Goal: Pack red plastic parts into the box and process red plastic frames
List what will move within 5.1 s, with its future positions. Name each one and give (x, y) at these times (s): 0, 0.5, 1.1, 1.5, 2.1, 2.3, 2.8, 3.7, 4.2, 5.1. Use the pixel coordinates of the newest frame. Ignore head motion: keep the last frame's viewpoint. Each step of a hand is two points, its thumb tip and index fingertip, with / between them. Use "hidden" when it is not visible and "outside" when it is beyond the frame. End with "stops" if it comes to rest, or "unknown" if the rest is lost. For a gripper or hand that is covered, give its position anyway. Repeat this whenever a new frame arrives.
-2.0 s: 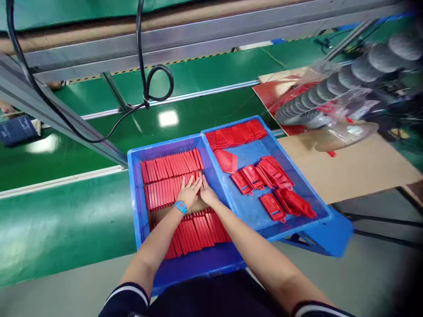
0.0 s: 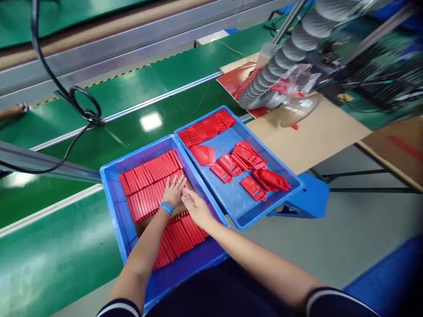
small stack of red plastic parts: (253, 188) (252, 184) (184, 174) (185, 177) (185, 176) (187, 178) hidden hidden hidden hidden
left hand: (186, 192)/(187, 178) (188, 192)/(187, 178) (186, 192)/(187, 180) (187, 192)/(186, 178) (186, 192)/(185, 178) (188, 191)/(186, 178) (188, 193)/(186, 177) (141, 230)/(135, 222) stops

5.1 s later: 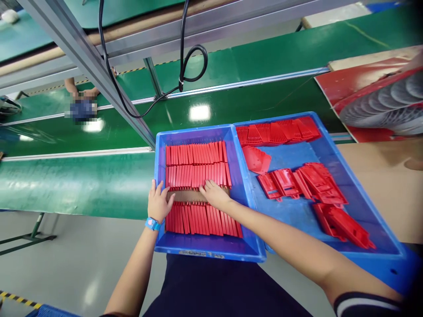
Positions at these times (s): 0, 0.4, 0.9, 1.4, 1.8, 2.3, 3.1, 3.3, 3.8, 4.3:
left hand: (173, 195)/(169, 188) (172, 195)/(169, 188) (172, 194)/(169, 188) (172, 194)/(169, 188) (172, 194)/(169, 188) (172, 194)/(170, 188) (169, 193)/(167, 185) (168, 194)/(167, 184) (194, 175)/(183, 163) (193, 166)/(183, 154)
right hand: (206, 194)/(200, 188) (206, 193)/(198, 186) (200, 191)/(195, 189) (196, 193)/(190, 187) (191, 194)/(186, 187) (186, 193)/(179, 183) (173, 193)/(169, 181) (169, 190)/(166, 180) (208, 173)/(223, 164) (203, 165)/(216, 154)

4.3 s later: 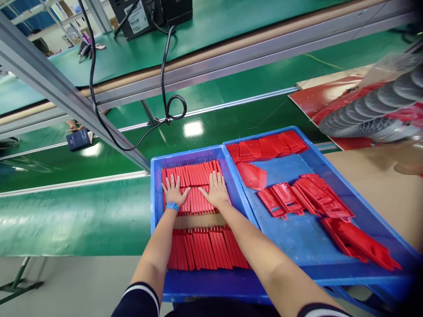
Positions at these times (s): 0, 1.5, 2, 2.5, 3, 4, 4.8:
bunch of red plastic parts: (367, 245) (367, 245) (367, 245) (367, 245) (367, 245) (225, 236) (193, 245)
stack of red plastic parts: (343, 239) (343, 239) (343, 239) (343, 239) (343, 239) (343, 239) (334, 232)
left hand: (189, 188)/(178, 176) (179, 197)/(174, 189) (192, 214)/(179, 196) (208, 246)/(196, 226) (201, 239)/(194, 225) (243, 250)/(214, 213) (196, 235)/(186, 223)
right hand: (199, 186)/(211, 174) (222, 207)/(207, 197) (220, 247)/(210, 219) (216, 247)/(213, 230) (327, 233)/(317, 226) (259, 263)/(254, 256) (346, 236)/(349, 228)

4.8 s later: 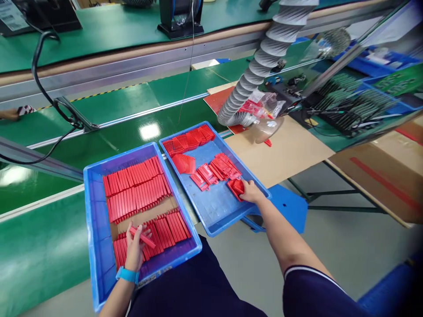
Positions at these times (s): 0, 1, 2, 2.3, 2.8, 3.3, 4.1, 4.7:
bunch of red plastic parts: (142, 238) (142, 237) (142, 234) (154, 233) (162, 238) (165, 235) (150, 225) (149, 227)
stack of red plastic parts: (237, 188) (232, 187) (232, 186) (220, 195) (172, 236) (173, 235) (163, 218) (166, 215)
left hand: (141, 227)/(133, 221) (139, 226)/(136, 222) (139, 226)/(136, 221) (153, 223)/(151, 214) (161, 228)/(171, 226) (157, 224)/(171, 224) (149, 216)/(145, 201) (151, 217)/(142, 203)
right hand: (239, 189)/(241, 183) (230, 191)/(238, 185) (226, 193)/(239, 180) (208, 197)/(214, 184) (161, 250)/(174, 212) (201, 178)/(203, 176) (159, 225)/(168, 225) (156, 221)/(162, 205)

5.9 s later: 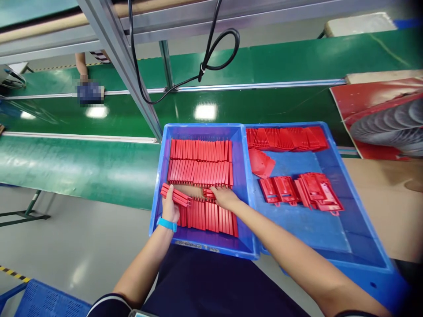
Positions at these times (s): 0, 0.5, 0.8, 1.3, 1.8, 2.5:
bunch of red plastic parts: hidden (177, 198) (181, 195) (177, 191) (187, 193) (187, 193)
right hand: (211, 198)/(212, 192) (204, 200)/(204, 188) (189, 203)/(186, 192) (183, 196)/(180, 186) (195, 188)/(202, 175) (271, 199)/(268, 191)

